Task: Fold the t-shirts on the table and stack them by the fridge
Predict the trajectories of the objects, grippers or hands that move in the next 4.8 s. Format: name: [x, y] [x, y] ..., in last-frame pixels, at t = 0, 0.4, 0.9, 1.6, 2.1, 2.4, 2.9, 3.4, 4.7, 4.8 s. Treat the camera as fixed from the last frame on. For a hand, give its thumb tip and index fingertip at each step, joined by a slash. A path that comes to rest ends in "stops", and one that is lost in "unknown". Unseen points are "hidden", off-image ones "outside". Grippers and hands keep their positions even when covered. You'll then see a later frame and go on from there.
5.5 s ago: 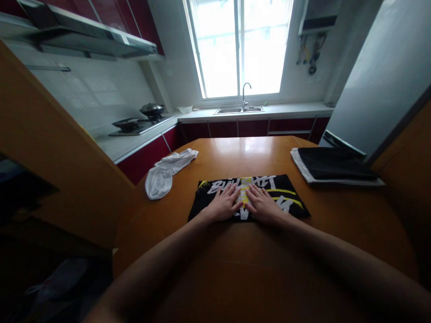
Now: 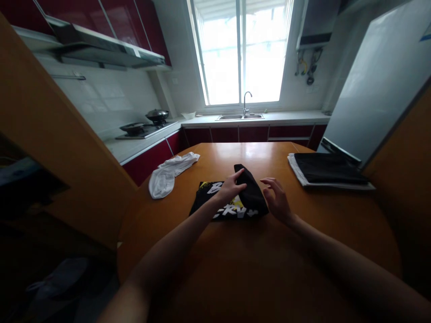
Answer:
black t-shirt with white and yellow print: [236, 199] [217, 192] [214, 197] [217, 199] stops
left hand: [248, 186]/[245, 169] [215, 175]/[216, 161] [203, 194]/[204, 180] [208, 197]/[208, 183] [207, 196]/[206, 182] [201, 187]/[202, 177] [219, 195]/[218, 184] [214, 191]/[214, 181] [210, 190]/[209, 181] [210, 190]/[209, 181]
right hand: [265, 189]/[260, 183] [237, 213]/[232, 191] [242, 215]/[229, 200] [245, 213]/[230, 202] [245, 214]/[230, 205] [237, 219]/[229, 204] [228, 189]/[233, 179] [218, 214]/[218, 200] [232, 188]/[235, 179] [223, 187]/[226, 177]

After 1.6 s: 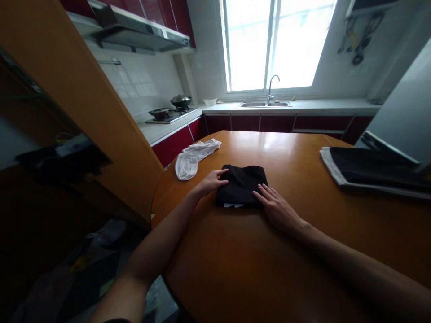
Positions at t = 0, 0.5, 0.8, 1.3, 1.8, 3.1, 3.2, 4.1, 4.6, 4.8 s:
left hand: [231, 183]/[230, 169] [229, 182]/[228, 169] [224, 173]/[225, 163] [241, 183]/[240, 172] [236, 178]/[236, 169] [232, 176]/[231, 168] [232, 177]/[231, 168] [234, 178]/[232, 168] [228, 181]/[224, 181] [228, 183]/[225, 180]
right hand: [269, 204]/[254, 191] [268, 205]/[253, 194] [261, 209]/[253, 193] [250, 177]/[255, 168] [241, 201]/[240, 188] [255, 177]/[259, 169] [247, 175]/[249, 165] [251, 181]/[252, 174] [260, 183]/[266, 186] [260, 185]/[263, 185]

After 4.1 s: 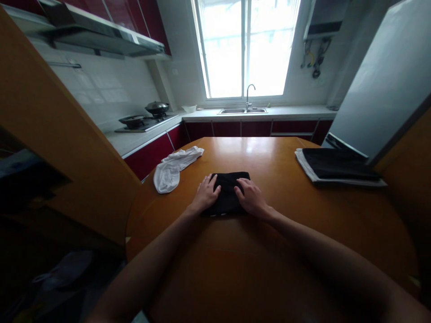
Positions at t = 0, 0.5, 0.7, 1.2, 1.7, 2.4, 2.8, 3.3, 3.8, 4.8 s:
black t-shirt with white and yellow print: [228, 194] [229, 193] [228, 195] [232, 195] [298, 169] [343, 152] [336, 161] stops
left hand: [219, 186]/[217, 175] [214, 189]/[210, 190] [214, 191]/[210, 188] [218, 186]/[214, 172] [274, 161]/[271, 147] [320, 142]/[320, 130] [315, 152]/[311, 143] [328, 155]/[322, 146] [338, 160]/[331, 152] [251, 183]/[249, 175]
right hand: [236, 187]/[237, 179] [245, 188]/[251, 190] [245, 190]/[248, 190] [248, 186]/[249, 181] [314, 164]/[314, 158] [359, 142]/[363, 139] [348, 153]/[353, 151] [332, 148]/[333, 145] [358, 152]/[359, 148] [258, 181]/[261, 173]

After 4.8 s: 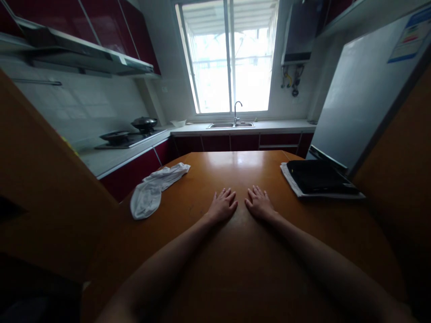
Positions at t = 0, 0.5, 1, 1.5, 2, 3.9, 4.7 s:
white t-shirt: [154, 187] [154, 187] [167, 185] [225, 192] [231, 189] [231, 205] [228, 200]
left hand: [238, 202]/[236, 193] [218, 191]/[217, 184] [181, 193]/[181, 192] [211, 187]/[211, 180] [192, 182]/[196, 181] [201, 178]/[199, 177] [188, 197]/[195, 196]
right hand: [246, 200]/[249, 190] [248, 201]/[250, 192] [248, 201]/[250, 193] [254, 191]/[251, 186] [249, 198]/[246, 195] [248, 160]/[247, 161] [251, 201]/[256, 203]

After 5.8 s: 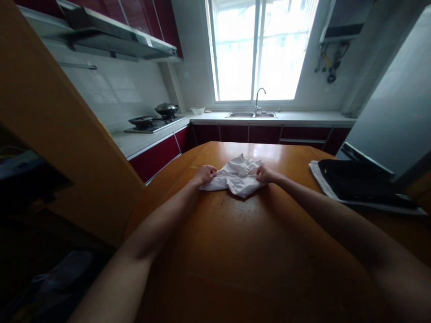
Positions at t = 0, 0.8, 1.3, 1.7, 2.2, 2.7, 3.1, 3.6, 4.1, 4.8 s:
white t-shirt: [238, 177] [243, 141] [250, 174] [256, 210] [256, 210] [253, 214] [258, 222] [248, 217] [253, 207] [256, 206]
left hand: [219, 175]/[218, 172] [217, 127]/[221, 127] [214, 194]/[216, 195] [222, 187]/[224, 180] [211, 209]/[213, 196] [254, 254]/[269, 241] [247, 188]/[249, 188] [234, 171]/[232, 170] unknown
right hand: [258, 179]/[257, 177] [273, 123]/[269, 125] [288, 197]/[291, 203] [278, 195]/[274, 193] [326, 240]/[326, 250] [296, 205]/[297, 206] [316, 197]/[318, 201] [262, 170]/[263, 172] [272, 136]/[272, 136] [296, 219]/[289, 203]

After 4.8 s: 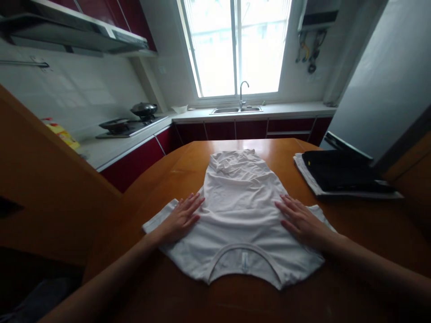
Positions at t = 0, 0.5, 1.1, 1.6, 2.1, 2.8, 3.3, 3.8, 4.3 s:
white t-shirt: [240, 211] [243, 241] [239, 229] [242, 226] [245, 227] [246, 227] [246, 227] [246, 225] [246, 220]
left hand: [199, 215]/[204, 199] [184, 217]/[190, 198] [205, 167]/[206, 166] [204, 152]/[202, 157] [206, 167]/[208, 159] [208, 159]/[203, 162] [201, 163]/[203, 161] [200, 159]/[200, 157] [205, 152]/[204, 152]
right hand: [283, 219]/[275, 203] [289, 213]/[283, 204] [238, 167]/[237, 165] [260, 146]/[264, 145] [269, 148]/[270, 145] [268, 148]/[272, 149] [268, 149]/[271, 149] [269, 145]/[274, 146] [270, 143]/[272, 144]

